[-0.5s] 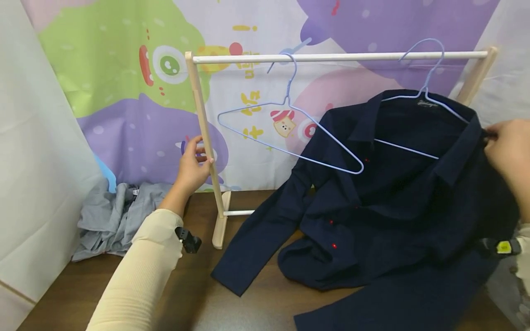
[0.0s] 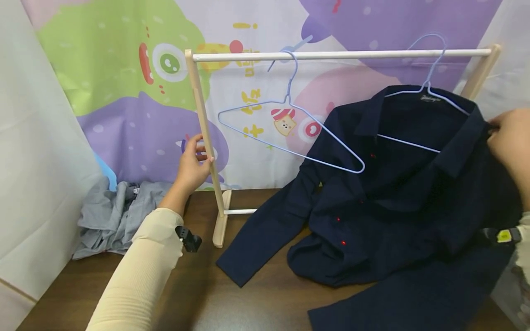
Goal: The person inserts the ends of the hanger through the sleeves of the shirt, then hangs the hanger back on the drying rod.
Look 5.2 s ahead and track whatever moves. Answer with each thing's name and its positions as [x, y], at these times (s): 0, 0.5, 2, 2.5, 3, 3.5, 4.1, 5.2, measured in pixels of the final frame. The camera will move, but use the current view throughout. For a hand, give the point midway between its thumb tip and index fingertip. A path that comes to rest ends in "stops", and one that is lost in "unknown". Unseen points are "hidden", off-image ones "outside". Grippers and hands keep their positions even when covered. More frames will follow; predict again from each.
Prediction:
gray shirt: [118, 216] [118, 216] [118, 216] [118, 216] [118, 216] [118, 216] [118, 216] [136, 214]
left hand: [210, 147] [210, 147] [208, 171] [205, 191] [193, 206] [174, 214] [147, 219] [134, 210]

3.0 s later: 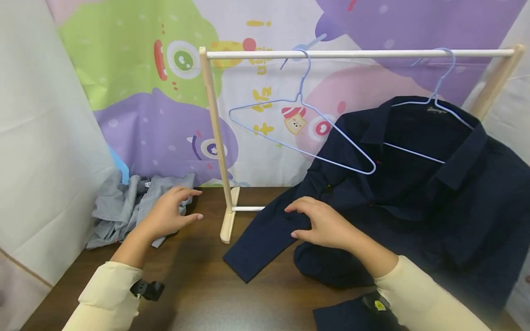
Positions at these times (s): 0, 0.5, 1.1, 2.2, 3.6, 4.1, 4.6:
gray shirt: [135, 207] [135, 207] [135, 207] [150, 208] [164, 233] [165, 244] [168, 247]
left hand: [202, 202] [184, 209] [158, 212] [146, 204] [150, 239] [154, 249] [157, 251]
right hand: [286, 219] [253, 222] [225, 226] [196, 223] [204, 222] [193, 235] [194, 238]

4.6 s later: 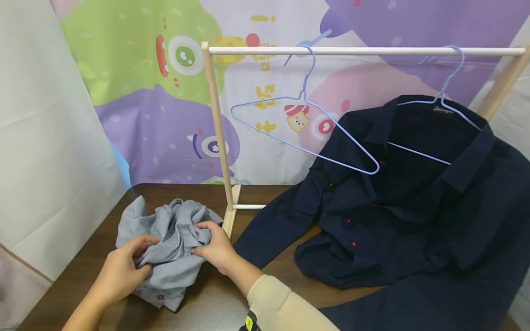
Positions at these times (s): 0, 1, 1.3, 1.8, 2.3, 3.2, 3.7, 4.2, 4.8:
gray shirt: [170, 248] [201, 241] [223, 237] [261, 237] [270, 239] [267, 247] stops
left hand: [158, 249] [192, 249] [216, 245] [257, 245] [273, 254] [254, 240] [215, 231] [194, 231] [244, 219]
right hand: [195, 237] [223, 233] [243, 230] [279, 233] [293, 239] [285, 240] [310, 246] [326, 241] [286, 209]

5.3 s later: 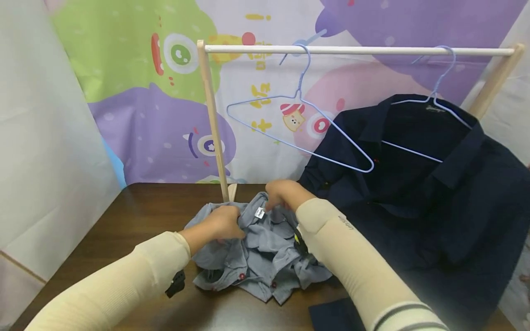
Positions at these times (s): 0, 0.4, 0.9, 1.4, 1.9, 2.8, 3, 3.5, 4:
gray shirt: [262, 248] [258, 249] [258, 245] [260, 238] [262, 237] [265, 245] [264, 245] [264, 244] [267, 239]
left hand: [239, 228] [236, 218] [235, 209] [226, 198] [223, 186] [230, 204] [233, 213] [230, 206] [231, 195]
right hand: [267, 206] [269, 210] [277, 199] [288, 191] [305, 202] [303, 217] [300, 212] [305, 209] [319, 196]

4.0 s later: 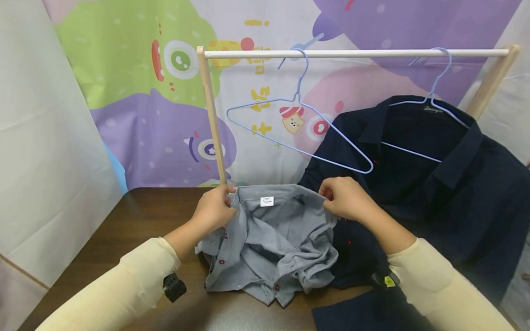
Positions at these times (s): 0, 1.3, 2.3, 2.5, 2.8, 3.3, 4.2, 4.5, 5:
light blue wire hanger: [297, 128] [297, 128] [297, 128] [297, 128] [297, 128] [297, 128] [297, 123] [301, 117] [314, 114]
left hand: [232, 198] [225, 196] stops
right hand: [319, 198] [317, 211] [330, 188] [334, 176] [342, 152] [332, 132] [326, 122] [332, 117] [347, 110]

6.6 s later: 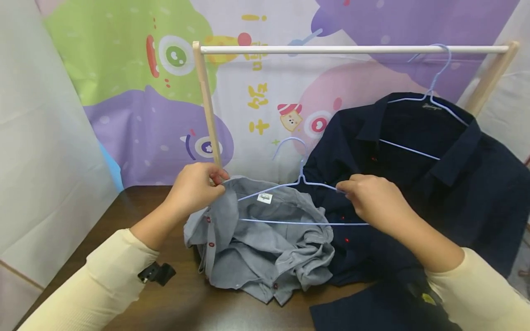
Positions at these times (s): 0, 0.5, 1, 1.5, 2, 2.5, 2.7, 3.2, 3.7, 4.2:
light blue wire hanger: [300, 202] [268, 207] [265, 212] [264, 214] [260, 217] [256, 212] [255, 211] [255, 209] [252, 205] [251, 200]
left hand: [222, 182] [231, 185] [241, 193] [240, 192] [237, 199] [235, 197] [234, 196] [234, 194] [230, 192] [229, 190]
right hand: [335, 191] [303, 197] [300, 203] [301, 204] [296, 207] [314, 198] [328, 199] [318, 220] [322, 218] [336, 191]

